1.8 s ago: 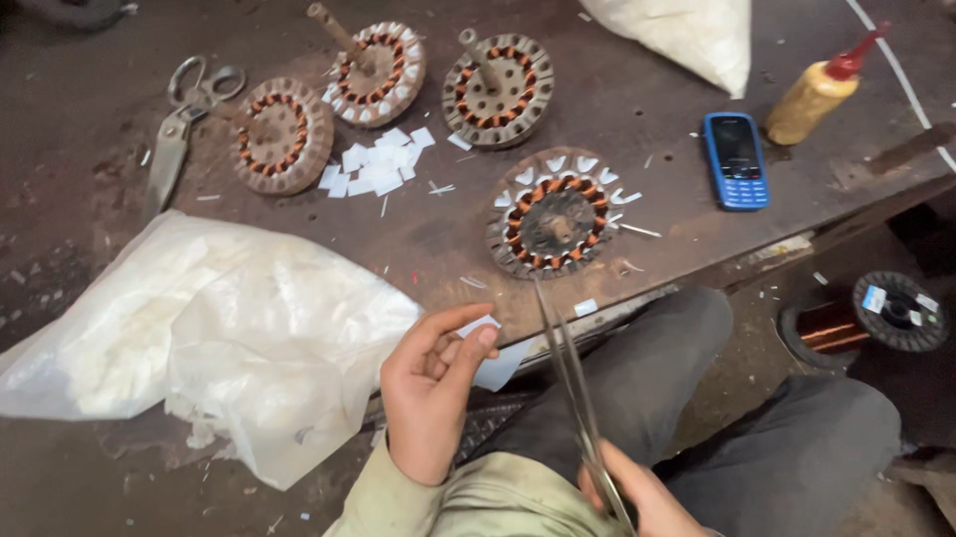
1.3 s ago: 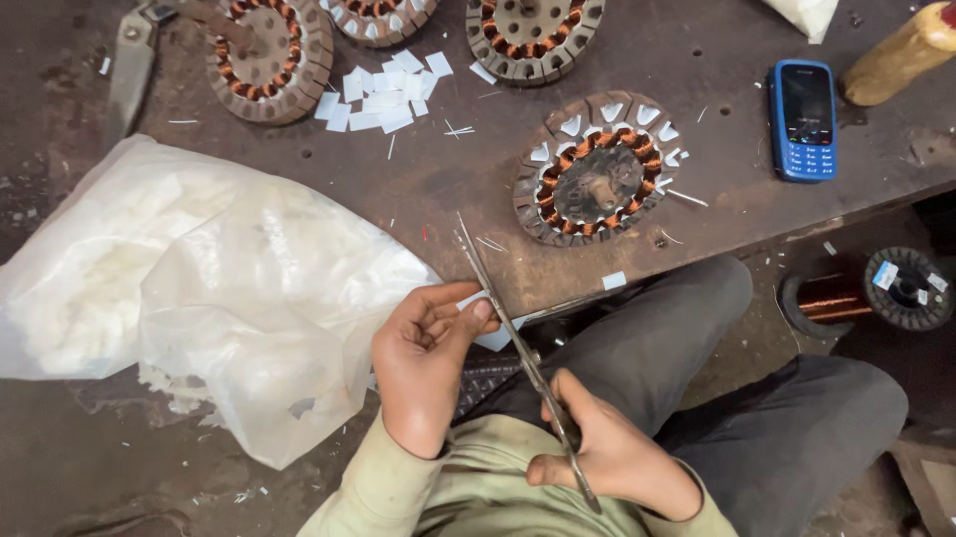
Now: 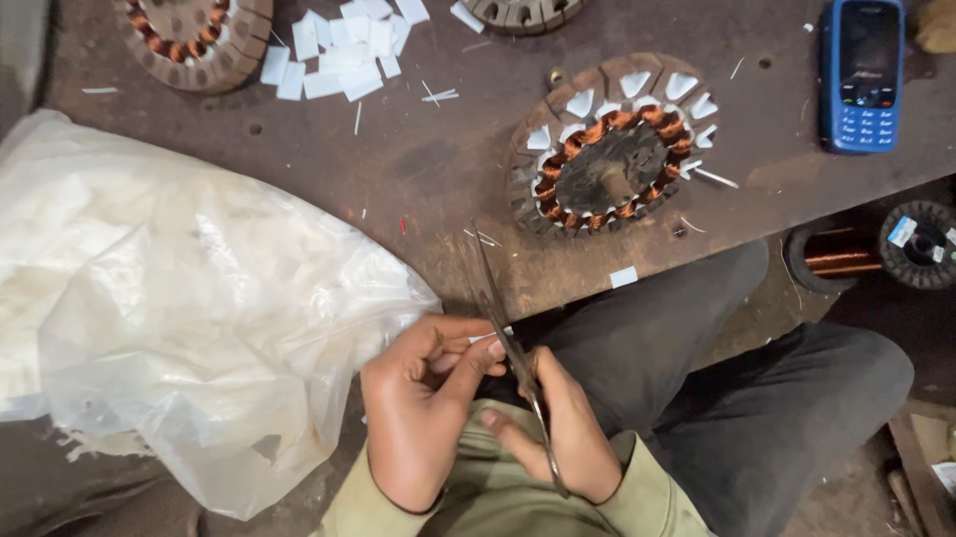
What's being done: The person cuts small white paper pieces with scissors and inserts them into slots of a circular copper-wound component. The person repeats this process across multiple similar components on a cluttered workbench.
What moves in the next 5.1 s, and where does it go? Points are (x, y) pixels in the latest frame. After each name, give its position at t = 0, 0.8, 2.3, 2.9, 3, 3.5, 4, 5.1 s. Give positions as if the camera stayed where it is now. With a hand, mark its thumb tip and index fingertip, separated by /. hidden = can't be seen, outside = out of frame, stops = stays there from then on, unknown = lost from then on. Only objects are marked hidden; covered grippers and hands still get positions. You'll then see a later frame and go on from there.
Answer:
large steel scissors: (521, 365) (645, 431) (655, 486) (655, 486) (655, 486) (655, 486) (655, 486) (647, 431)
round copper-wound stator: (609, 149) (609, 149) (609, 149) (579, 202) (583, 198) (598, 180) (599, 189) (619, 208)
small white paper piece: (487, 337) (617, 406) (529, 284) (574, 152) (581, 130) (551, 139) (548, 140) hidden
left hand: (492, 343)/(489, 329) (609, 420)/(609, 394) (477, 292)/(465, 257) (525, 189)/(521, 127) (532, 181)/(527, 117) (537, 166)/(516, 128) (534, 161)/(516, 136) (386, 122)/(378, 106)
right hand: (495, 405)/(519, 380) (687, 468)/(697, 451) (547, 318)/(555, 297) (563, 137)/(588, 114) (559, 156)/(593, 115) (567, 156)/(570, 84) (566, 148)/(572, 92) (694, 474)/(687, 454)

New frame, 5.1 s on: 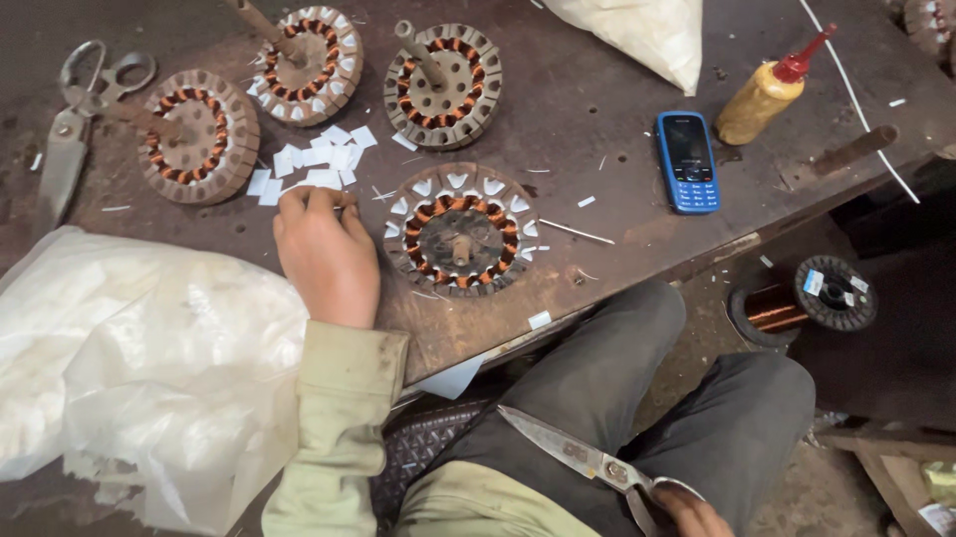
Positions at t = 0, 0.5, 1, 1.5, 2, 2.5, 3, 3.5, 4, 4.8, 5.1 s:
large steel scissors: (615, 473) (606, 517) (471, 431) (490, 414) (483, 400) (487, 402) (531, 437) (580, 479) stops
small white paper piece: (320, 180) (335, 205) (359, 239) (389, 287) (419, 337) (427, 339) (405, 334) (592, 423) (565, 418) (444, 373) (419, 252)
left hand: (351, 209)/(345, 197) (349, 213)/(332, 200) (355, 239)/(354, 231) (417, 364)/(408, 325) (429, 344)/(423, 326) (431, 348)/(425, 333) (419, 351)/(404, 327) (576, 430)/(580, 411) (562, 427)/(552, 428) (447, 366)/(428, 364) (405, 261)/(396, 237)
right hand: (664, 510)/(655, 490) (658, 530)/(655, 530) (492, 524)/(504, 491) (494, 490)/(503, 460) (476, 488)/(507, 447) (481, 449)/(512, 452) (540, 495)/(586, 490) (616, 462)/(616, 439) (584, 424)/(578, 407) (455, 396)/(451, 358) (430, 273)/(435, 251)

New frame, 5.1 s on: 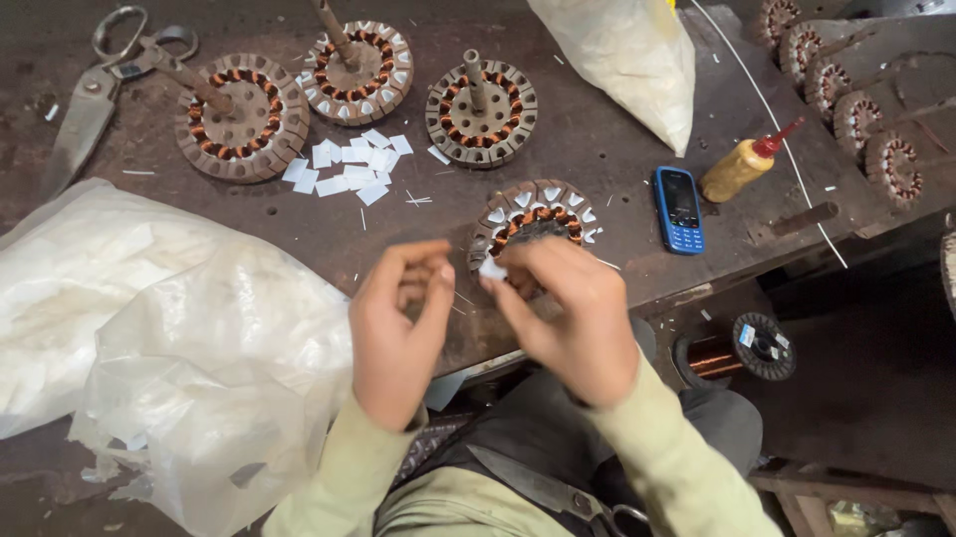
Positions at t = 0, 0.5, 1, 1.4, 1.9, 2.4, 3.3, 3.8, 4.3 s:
round copper-wound stator: (535, 224) (538, 244) (543, 254) (552, 247) (549, 280) (539, 271) (569, 268) (582, 256) (525, 274)
small white paper piece: (493, 270) hidden hidden hidden (521, 258) (512, 248) hidden hidden hidden
left hand: (458, 281)/(450, 258) (450, 299)/(443, 263) (463, 313)/(458, 267) (480, 301)/(467, 256) (514, 270)/(500, 247) (510, 258)/(498, 237) (539, 249)/(530, 233) (549, 246)/(542, 229) (503, 254)/(498, 229)
right hand: (494, 291)/(503, 271) (466, 293)/(473, 272) (473, 309)/(484, 275) (501, 301)/(499, 267) (539, 263)/(536, 238) (525, 245)/(523, 222) (559, 244)/(545, 215) (569, 232)/(557, 203) (528, 264)/(530, 202)

